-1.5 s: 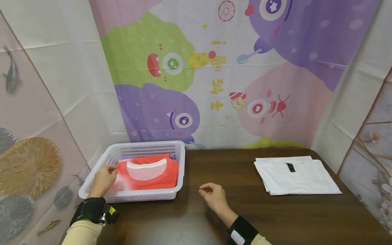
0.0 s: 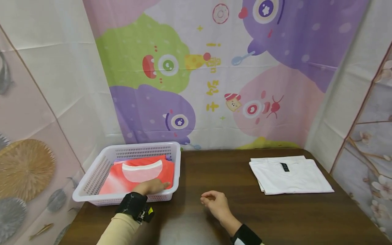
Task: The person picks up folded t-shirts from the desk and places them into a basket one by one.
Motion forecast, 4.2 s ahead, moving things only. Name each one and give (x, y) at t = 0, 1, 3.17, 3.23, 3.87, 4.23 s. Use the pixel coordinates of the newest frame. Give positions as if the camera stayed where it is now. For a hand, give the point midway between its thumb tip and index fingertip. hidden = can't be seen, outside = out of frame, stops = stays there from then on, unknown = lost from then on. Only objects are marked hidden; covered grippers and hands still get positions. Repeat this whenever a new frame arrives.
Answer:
left hand: (167, 182) (175, 175) (258, 193) (257, 192) (255, 186) (259, 186)
right hand: (199, 194) (204, 195) (322, 188) (322, 188) (325, 187) (319, 185)

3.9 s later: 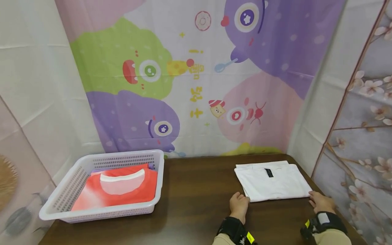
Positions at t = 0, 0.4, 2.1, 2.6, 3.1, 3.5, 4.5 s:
white t-shirt with black label: (273, 182) (272, 182) (266, 199) (265, 200) (262, 203) (250, 213) (240, 222)
left hand: (240, 192) (244, 192) (232, 212) (231, 197) (226, 202) (212, 214) (199, 204)
right hand: (307, 191) (301, 190) (296, 212) (293, 204) (289, 207) (277, 218) (262, 209)

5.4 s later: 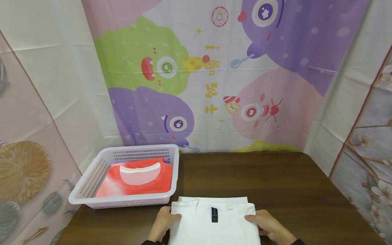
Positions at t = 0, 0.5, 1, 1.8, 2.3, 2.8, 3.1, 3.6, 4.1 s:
white t-shirt with black label: (214, 223) (213, 223) (213, 223) (217, 221) (218, 218) (211, 217) (202, 216) (184, 213) (162, 211)
left hand: (178, 210) (178, 211) (178, 207) (181, 207) (179, 204) (168, 204) (159, 205) (140, 206) (117, 207)
right hand: (241, 215) (238, 214) (238, 210) (241, 204) (246, 202) (241, 202) (233, 201) (218, 197) (198, 196)

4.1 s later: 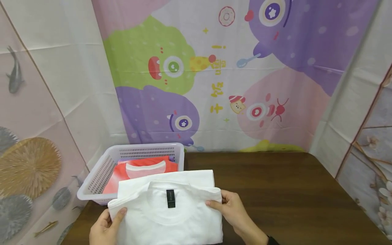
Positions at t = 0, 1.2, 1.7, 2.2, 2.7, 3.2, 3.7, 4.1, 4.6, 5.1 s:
white t-shirt with black label: (168, 208) (134, 189) (132, 174) (129, 162) (132, 167) (131, 172) (133, 174) (135, 173) (138, 173) (140, 173)
left hand: (124, 203) (90, 182) (90, 165) (89, 154) (95, 162) (95, 170) (97, 174) (98, 172) (106, 168) (107, 168)
right hand: (204, 194) (178, 177) (173, 165) (171, 155) (169, 161) (168, 167) (170, 170) (175, 168) (181, 169) (184, 171)

